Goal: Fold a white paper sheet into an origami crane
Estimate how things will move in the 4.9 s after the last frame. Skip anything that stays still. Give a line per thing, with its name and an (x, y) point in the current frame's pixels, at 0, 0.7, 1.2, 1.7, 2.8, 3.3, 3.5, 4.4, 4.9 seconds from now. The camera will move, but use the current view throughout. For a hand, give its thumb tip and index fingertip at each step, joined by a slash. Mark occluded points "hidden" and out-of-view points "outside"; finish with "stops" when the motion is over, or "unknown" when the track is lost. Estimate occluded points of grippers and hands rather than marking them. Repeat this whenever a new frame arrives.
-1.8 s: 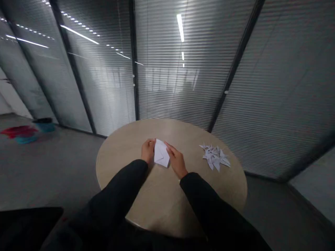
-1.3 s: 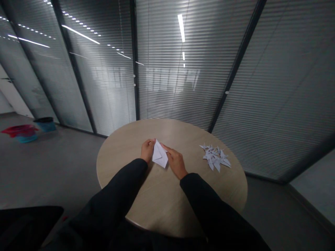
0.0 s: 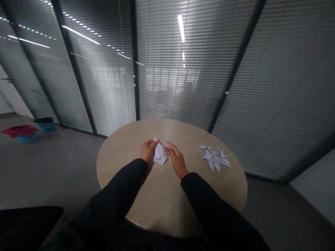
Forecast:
left hand: (160, 140)/(159, 144) (165, 144)/(163, 145) (166, 145)/(163, 145) (166, 145)/(163, 145) (164, 143)/(162, 147) (161, 141)/(161, 146) (160, 139)/(160, 144) (162, 142)/(162, 143) (161, 142)/(161, 143)
right hand: (170, 150)/(167, 142) (162, 153)/(163, 154) (161, 155)/(162, 154) stops

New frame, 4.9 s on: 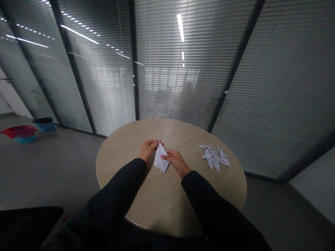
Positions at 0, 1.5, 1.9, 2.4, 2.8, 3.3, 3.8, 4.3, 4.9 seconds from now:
folded white paper sheet: (161, 159) (161, 159) (161, 160) (162, 160) (162, 161) (160, 159) (156, 154) stops
left hand: (161, 142)/(161, 142) (165, 145)/(162, 148) (165, 146)/(162, 148) (166, 147)/(162, 150) (166, 146)/(162, 149) (163, 144)/(161, 147) (158, 140)/(155, 143) (160, 142)/(157, 143) (156, 142)/(153, 141)
right hand: (160, 157)/(161, 155) (161, 156)/(162, 154) (160, 157)/(161, 154) (164, 151)/(162, 155) stops

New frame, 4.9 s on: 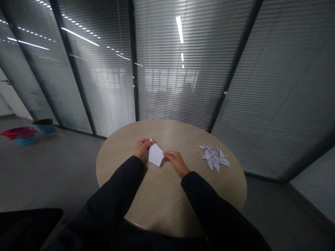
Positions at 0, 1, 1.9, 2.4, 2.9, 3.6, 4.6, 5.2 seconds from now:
folded white paper sheet: (156, 154) (156, 155) (160, 158) (160, 160) (161, 161) (159, 154) (165, 155) (164, 154)
left hand: (156, 142)/(152, 141) (154, 140)/(155, 141) (161, 144)/(161, 146) (163, 147)/(162, 149) (162, 145)/(161, 146) (153, 140)/(155, 142) (162, 149)/(160, 144) (162, 148)/(159, 150)
right hand: (163, 153)/(161, 156) (163, 154)/(161, 158) (164, 153)/(162, 155) (163, 153)/(161, 155) (163, 154)/(161, 156) (164, 156)/(161, 148) (169, 148)/(168, 151) (166, 151)/(167, 151)

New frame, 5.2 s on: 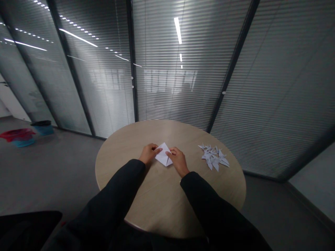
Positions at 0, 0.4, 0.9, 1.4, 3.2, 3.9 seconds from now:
left hand: (162, 149)/(159, 151) (162, 149)/(158, 152) (163, 148)/(160, 153) (162, 145)/(159, 153) (161, 146)/(162, 146) (164, 149)/(165, 148)

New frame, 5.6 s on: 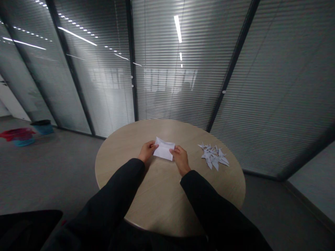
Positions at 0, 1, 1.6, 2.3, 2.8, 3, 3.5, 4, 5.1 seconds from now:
folded white paper sheet: (164, 149) (162, 143) (164, 143) (165, 143) (163, 141) (162, 141) (163, 142) (164, 143) (165, 148)
left hand: (161, 146)/(159, 146) (160, 148)/(160, 145) (161, 150)/(163, 145) (165, 151)/(165, 147) (162, 148)/(161, 145) (160, 147)/(158, 144) (162, 148)/(161, 146) (164, 149)/(162, 138) (162, 145)/(163, 144)
right hand: (170, 149)/(171, 149) (163, 154)/(165, 141) (164, 152)/(163, 150) (167, 150)/(170, 147) (169, 149)/(167, 147) (169, 148)/(166, 147) (167, 149)/(165, 148) (169, 148)/(168, 148) (172, 146)/(171, 143)

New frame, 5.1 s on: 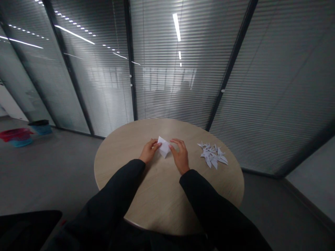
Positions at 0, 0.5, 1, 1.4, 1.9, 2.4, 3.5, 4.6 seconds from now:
folded white paper sheet: (164, 147) (165, 150) (164, 153) (165, 154) (166, 156) (162, 145) (166, 146) (163, 147)
left hand: (161, 144)/(163, 144) (164, 145)/(162, 145) (163, 145)/(162, 140) (163, 145)/(163, 142) (163, 143)/(162, 143) (153, 137)/(151, 138) (164, 147)/(165, 143) (162, 146)/(164, 145)
right hand: (172, 145)/(170, 142) (166, 147)/(166, 143) (166, 148)/(166, 147) (166, 148)/(166, 147) (166, 147)/(165, 147) (170, 144)/(172, 140) (164, 149)/(163, 147) (167, 148)/(165, 141)

